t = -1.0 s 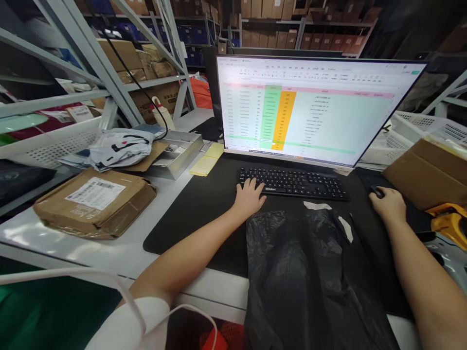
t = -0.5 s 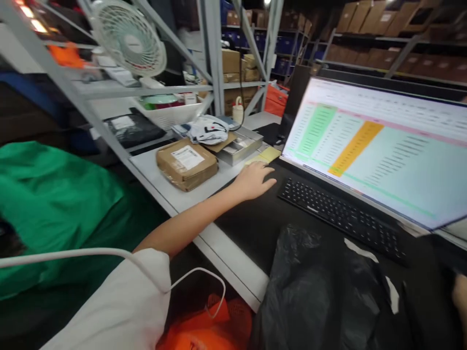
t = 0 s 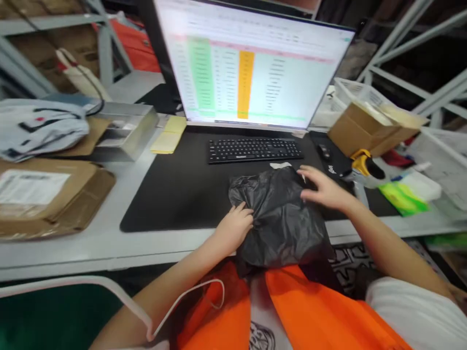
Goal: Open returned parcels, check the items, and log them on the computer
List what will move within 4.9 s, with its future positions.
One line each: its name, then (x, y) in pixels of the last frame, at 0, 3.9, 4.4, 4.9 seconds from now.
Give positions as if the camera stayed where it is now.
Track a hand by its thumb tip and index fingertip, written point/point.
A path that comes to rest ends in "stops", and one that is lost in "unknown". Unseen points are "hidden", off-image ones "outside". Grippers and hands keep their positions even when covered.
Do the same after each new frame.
taped brown cardboard parcel: (45, 197) (144, 176) (238, 168) (239, 183)
grey barcode scanner: (358, 185) hidden (369, 209) (371, 202)
left hand: (253, 228)/(254, 227) (163, 209)/(73, 200) (220, 190)/(205, 146) (231, 183)/(234, 157)

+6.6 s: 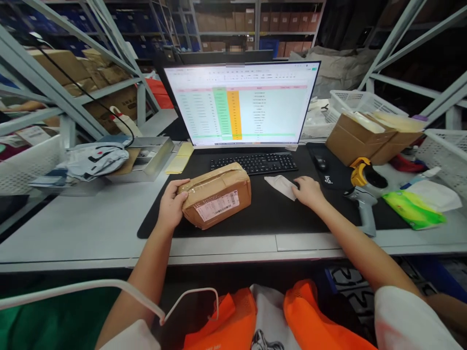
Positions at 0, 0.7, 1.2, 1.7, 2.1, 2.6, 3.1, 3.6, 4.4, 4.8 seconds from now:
slim black knife: hidden (300, 184) (308, 183) (234, 184) (314, 188) (321, 194) stops
left hand: (185, 193)/(188, 183) (182, 204)/(181, 193) (196, 196)/(191, 179) (210, 217)/(187, 180) (220, 194)/(208, 189) (215, 185)/(208, 192) (209, 181)/(210, 191) (212, 177)/(207, 187) (207, 176)/(207, 175) (201, 196)/(212, 184)
right hand: (292, 185)/(292, 181) (294, 184)/(302, 184) (304, 190)/(303, 184) (249, 185)/(246, 176) (317, 190)/(319, 187) (224, 200)/(219, 184) (227, 212)/(228, 196) (215, 222)/(222, 205) (213, 219)/(226, 214) (206, 230)/(215, 210)

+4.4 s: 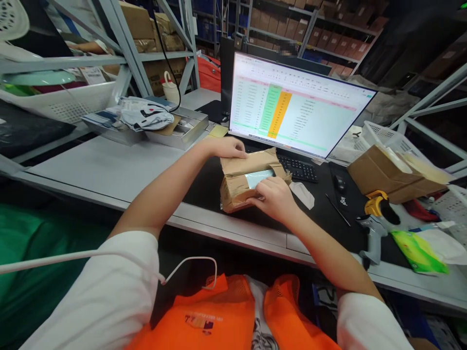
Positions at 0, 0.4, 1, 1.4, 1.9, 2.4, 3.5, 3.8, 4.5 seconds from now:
taped brown cardboard parcel: (252, 180) (251, 179) (251, 181) (255, 185) (249, 182) (237, 174) (253, 175) (252, 176) (249, 173)
slim black knife: (338, 210) (338, 210) (338, 210) (338, 210) (337, 191) (337, 199) (280, 197) (311, 205) (326, 210)
left hand: (249, 159)/(245, 159) (241, 174)/(251, 167) (250, 172)/(252, 159) (249, 171)/(251, 159) (229, 163)/(234, 172) (226, 190)/(229, 167) (258, 198)/(254, 181) (257, 197)/(251, 180) (253, 190)/(245, 172)
right hand: (246, 197)/(258, 197) (239, 205)/(248, 190) (240, 192)/(248, 200) (244, 201)/(242, 201) (332, 196)/(334, 192) (334, 206)/(339, 201) (292, 210)/(289, 198) (318, 215)/(316, 209) (341, 227)/(329, 221)

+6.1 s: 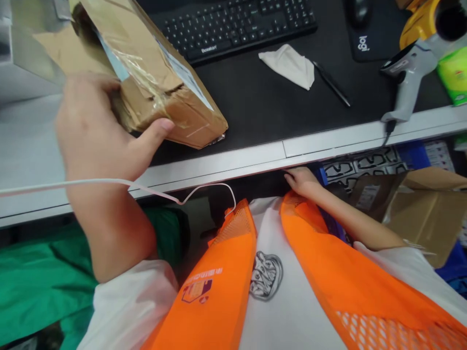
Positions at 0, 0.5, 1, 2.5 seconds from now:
taped brown cardboard parcel: (150, 78) hidden hidden (212, 56)
right hand: (282, 180)/(277, 175) (270, 206)/(268, 212) (351, 153)/(339, 170) (210, 145)/(220, 127)

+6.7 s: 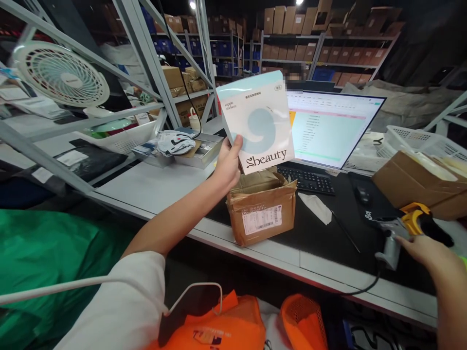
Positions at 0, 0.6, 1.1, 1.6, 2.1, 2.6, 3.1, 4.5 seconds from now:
taped brown cardboard parcel: (263, 208) (263, 208) (263, 208) (261, 208) (245, 196) stops
grey barcode scanner: (390, 240) (384, 231) stops
white and blue Sbeauty packet: (257, 123) (258, 121) (248, 115) (189, 109) (155, 155) (137, 201) (158, 205) (152, 231)
left hand: (239, 132)/(237, 129) (247, 139)/(240, 136) (247, 139)/(229, 126) (189, 138)/(186, 133) (160, 180)/(161, 162) (135, 218)/(139, 198) (144, 220)/(158, 205) (139, 247)/(145, 237)
right hand: (384, 224)/(397, 237) (247, 180)/(245, 184) (246, 185)/(246, 189) (264, 191)/(264, 191) (315, 166)/(307, 157) (307, 190)/(307, 187) (279, 182)/(278, 181) (236, 166)/(236, 167)

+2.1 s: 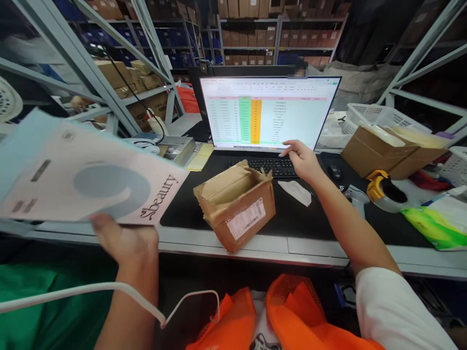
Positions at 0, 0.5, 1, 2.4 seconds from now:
white and blue Sbeauty packet: (91, 175) (84, 235) (121, 229) (123, 260)
left hand: (104, 205)/(104, 182) (84, 256)/(86, 230) (105, 252)/(122, 229) (108, 283)/(115, 269)
right hand: (288, 154)/(279, 146) (287, 177)/(286, 175) (256, 176)/(256, 175) (210, 166)/(210, 168)

